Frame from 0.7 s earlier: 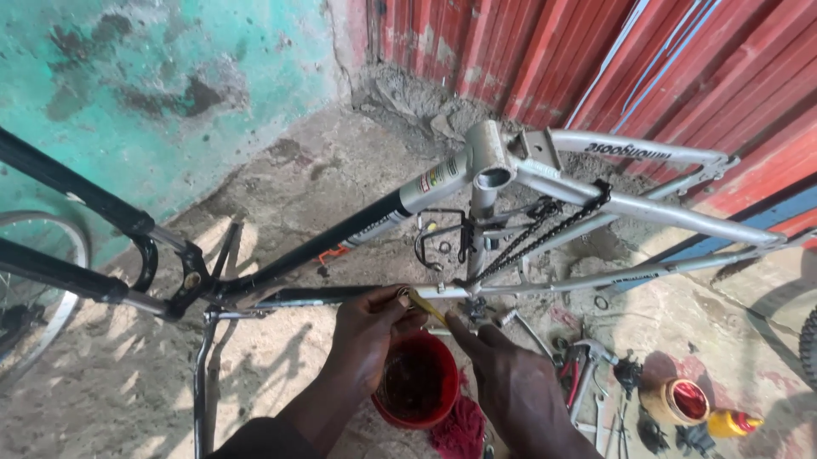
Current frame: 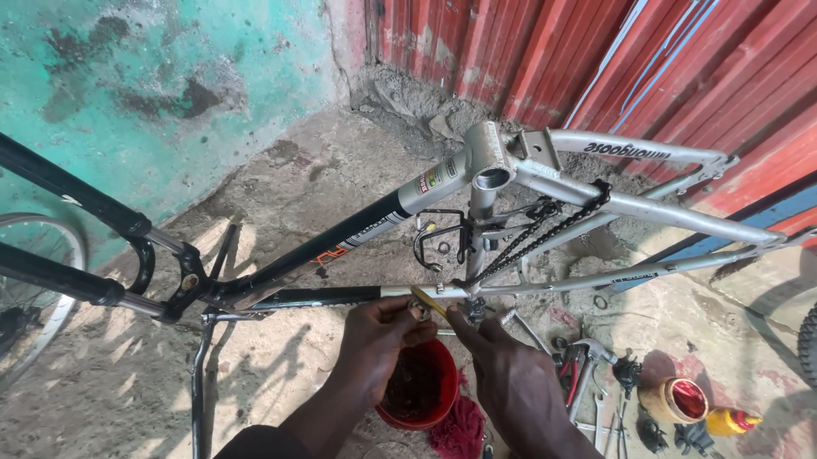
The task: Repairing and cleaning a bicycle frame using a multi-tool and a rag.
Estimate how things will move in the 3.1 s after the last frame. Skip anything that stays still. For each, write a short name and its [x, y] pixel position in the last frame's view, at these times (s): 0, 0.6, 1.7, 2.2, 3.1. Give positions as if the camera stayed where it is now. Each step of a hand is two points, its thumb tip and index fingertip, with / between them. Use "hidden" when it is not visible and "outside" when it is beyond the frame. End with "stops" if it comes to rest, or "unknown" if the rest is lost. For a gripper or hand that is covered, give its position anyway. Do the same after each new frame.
yellow toothbrush: [434, 306] [430, 309] [454, 303] [447, 305] [440, 298]
small metal bearing ring: [417, 311] [417, 313] [398, 290] [405, 287] [417, 300]
left hand: [416, 313]/[420, 305] [414, 314]/[420, 307] [404, 296]/[401, 287] [411, 293]/[411, 288] [433, 311]/[435, 310]
right hand: [478, 347]/[456, 308] [482, 355]/[451, 311] [486, 335]/[474, 306] [476, 331]/[471, 310] [475, 322]/[466, 304]

